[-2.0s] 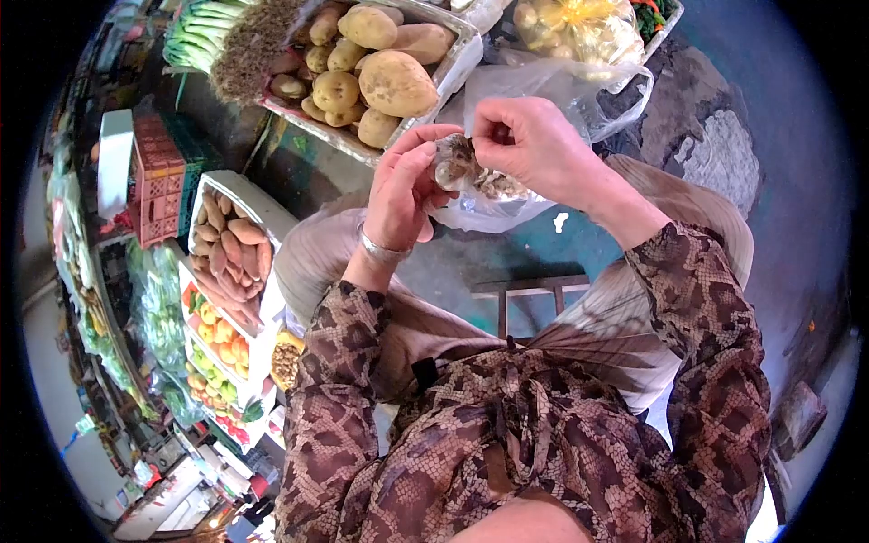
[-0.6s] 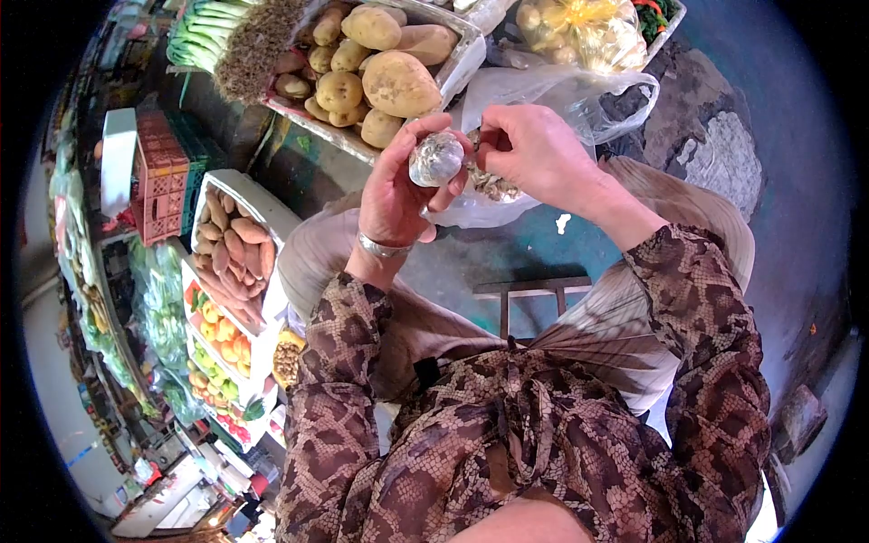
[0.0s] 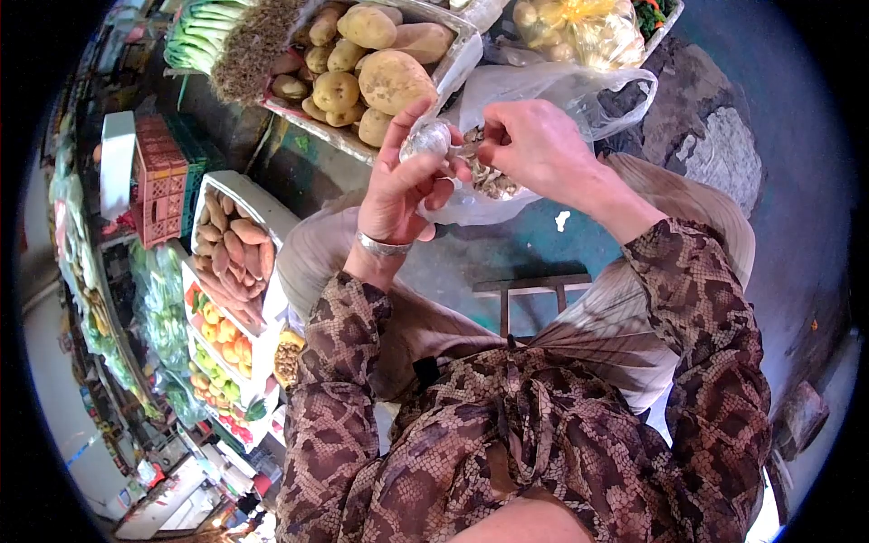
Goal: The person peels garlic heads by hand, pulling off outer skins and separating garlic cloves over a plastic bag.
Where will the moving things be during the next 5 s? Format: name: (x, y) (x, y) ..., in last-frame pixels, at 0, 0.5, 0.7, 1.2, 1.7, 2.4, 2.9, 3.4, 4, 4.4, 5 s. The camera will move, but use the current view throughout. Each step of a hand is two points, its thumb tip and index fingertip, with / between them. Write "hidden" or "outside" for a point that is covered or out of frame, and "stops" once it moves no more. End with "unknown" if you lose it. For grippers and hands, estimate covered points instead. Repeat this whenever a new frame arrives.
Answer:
garlic head: (426, 144) (420, 139) (411, 140) (412, 143) (428, 142) (423, 140) (433, 146) (456, 159) (453, 159) (458, 157) (444, 150)
left hand: (397, 128)/(429, 104) (415, 141)/(422, 107) (404, 146)/(410, 104) (410, 149)/(417, 110) (419, 149)/(430, 115) (432, 149)/(418, 111) (463, 168)/(442, 116) (467, 178)/(465, 122) (464, 174)/(460, 120) (472, 177)/(465, 123) (467, 172)/(443, 115)
right hand: (489, 151)/(504, 142) (495, 145)/(509, 138) (502, 137)/(515, 131) (474, 134)/(471, 127) (467, 149)/(478, 159) (491, 161)/(508, 165) (487, 137)/(491, 129) (479, 152)/(486, 159) (477, 147)/(485, 151) (481, 150)/(487, 148) (480, 129)/(487, 124)

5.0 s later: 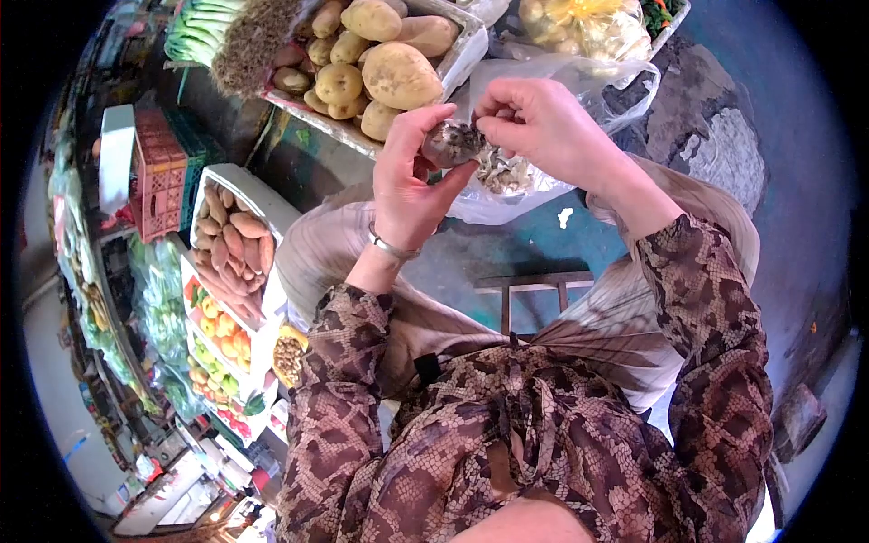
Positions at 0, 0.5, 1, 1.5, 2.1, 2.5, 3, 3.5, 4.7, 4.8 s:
garlic head: (451, 144) (467, 154) (465, 155) (467, 153) (457, 148) (467, 154) (467, 150) (437, 137) (449, 146) (448, 145)
left hand: (473, 167)/(450, 108) (480, 175)/(475, 118) (478, 172)/(475, 117) (488, 177)/(474, 119) (479, 174)/(462, 112) (482, 179)/(473, 118) (482, 185)/(468, 117) (463, 160)/(433, 103) (471, 166)/(452, 113) (470, 163)/(455, 111)
right hand: (488, 124)/(494, 119) (491, 138)/(495, 129) (491, 135)/(493, 129) (490, 135)/(496, 121) (487, 131)/(485, 118) (486, 141)/(487, 130) (500, 121)/(510, 109) (497, 127)/(501, 115) (494, 139)/(507, 128) (494, 134)/(509, 124)

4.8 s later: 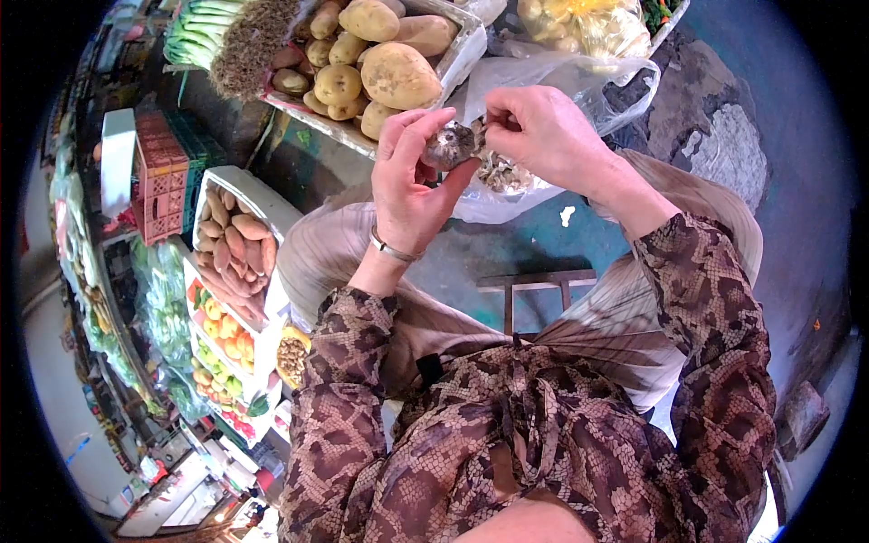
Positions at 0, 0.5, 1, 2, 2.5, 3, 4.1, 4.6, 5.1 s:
garlic head: (448, 145) (440, 141) (460, 153) (450, 147) (448, 145) (453, 147) (459, 155) stops
left hand: (470, 163)/(454, 110) (467, 160)/(443, 108) (471, 167)/(466, 116) (471, 165)/(454, 115) (473, 163)/(454, 113) (478, 169)/(453, 115) (478, 175)/(463, 122) (477, 182)/(466, 126) (478, 185)/(465, 123)
right hand: (494, 133)/(509, 123) (488, 122)/(489, 114) (489, 141)/(494, 132) (481, 141)/(481, 132) (490, 148)/(478, 143) (498, 149)/(497, 139) (489, 153)/(469, 134) (491, 146)/(477, 141) (497, 136)/(498, 137)

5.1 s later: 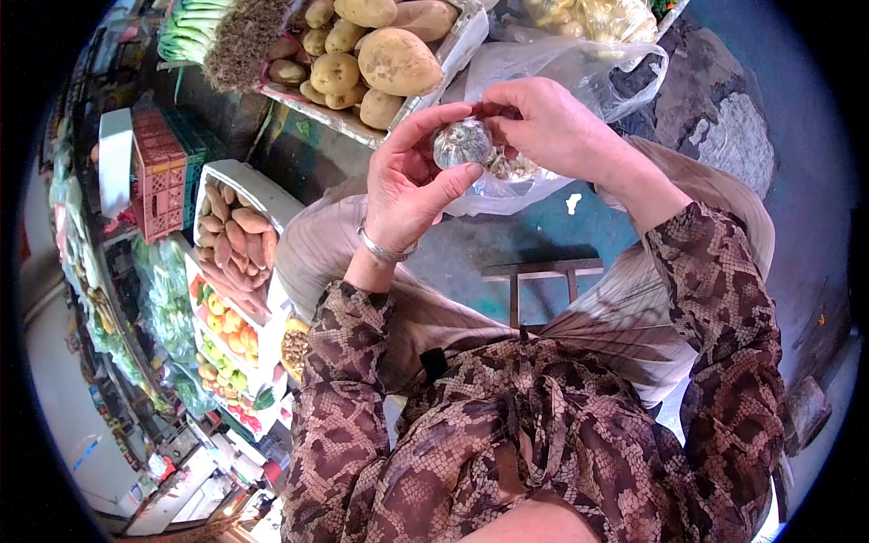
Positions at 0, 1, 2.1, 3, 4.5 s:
garlic head: (462, 145) (462, 148) (460, 154) (461, 157) (465, 167)
left hand: (480, 172)/(465, 107) (480, 176)/(464, 112) (475, 180)/(470, 119) (476, 183)/(473, 124) (481, 192)/(481, 139)
right hand: (499, 121)/(501, 123) (492, 130)/(485, 128) (492, 138)/(486, 138) (494, 139)/(490, 142) (502, 158)/(494, 152)

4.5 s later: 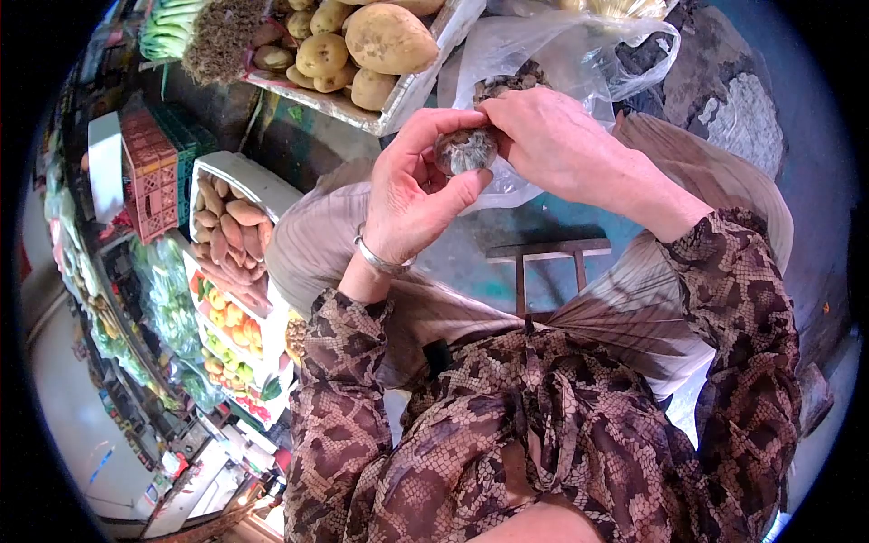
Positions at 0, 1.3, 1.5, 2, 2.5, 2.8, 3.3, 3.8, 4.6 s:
garlic head: (466, 151) (465, 156) (466, 155) (465, 156) (467, 158) (467, 160) (467, 162) (468, 166) (469, 174)
right hand: (507, 139)/(498, 133) (506, 147)/(497, 140) (507, 148)/(498, 141) (507, 150)/(497, 141) (508, 152)/(498, 143) (507, 154)/(499, 147) (508, 158)/(503, 152) (511, 162)/(507, 156) (513, 169)/(510, 162)

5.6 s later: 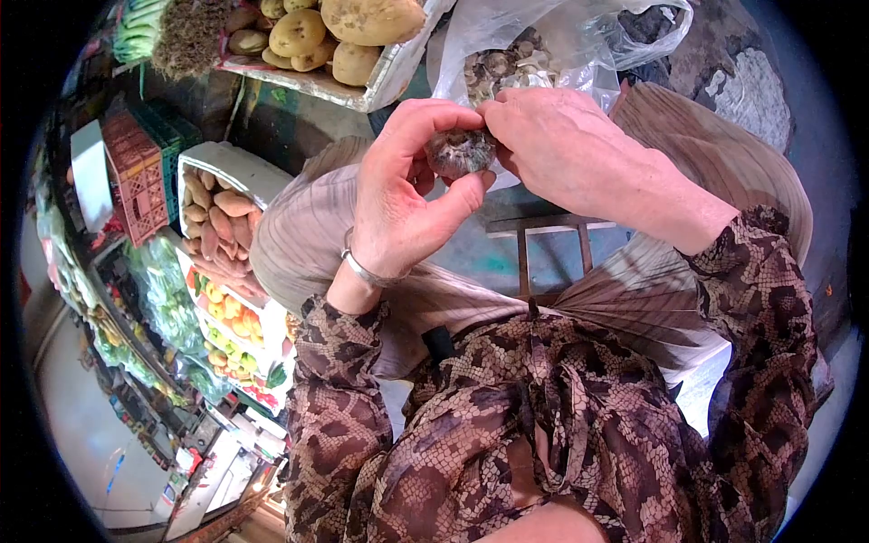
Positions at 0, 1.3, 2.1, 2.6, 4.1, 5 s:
garlic head: (460, 152) (462, 156) (466, 163) stops
left hand: (484, 180)/(477, 122) (483, 182)/(477, 125) (481, 189)/(481, 130) (480, 197)/(483, 135) (487, 189)/(488, 135) (483, 191)/(485, 140)
right hand: (512, 144)/(504, 135) (513, 146)/(506, 138) (522, 154)/(507, 141) (527, 168)/(510, 147) stops

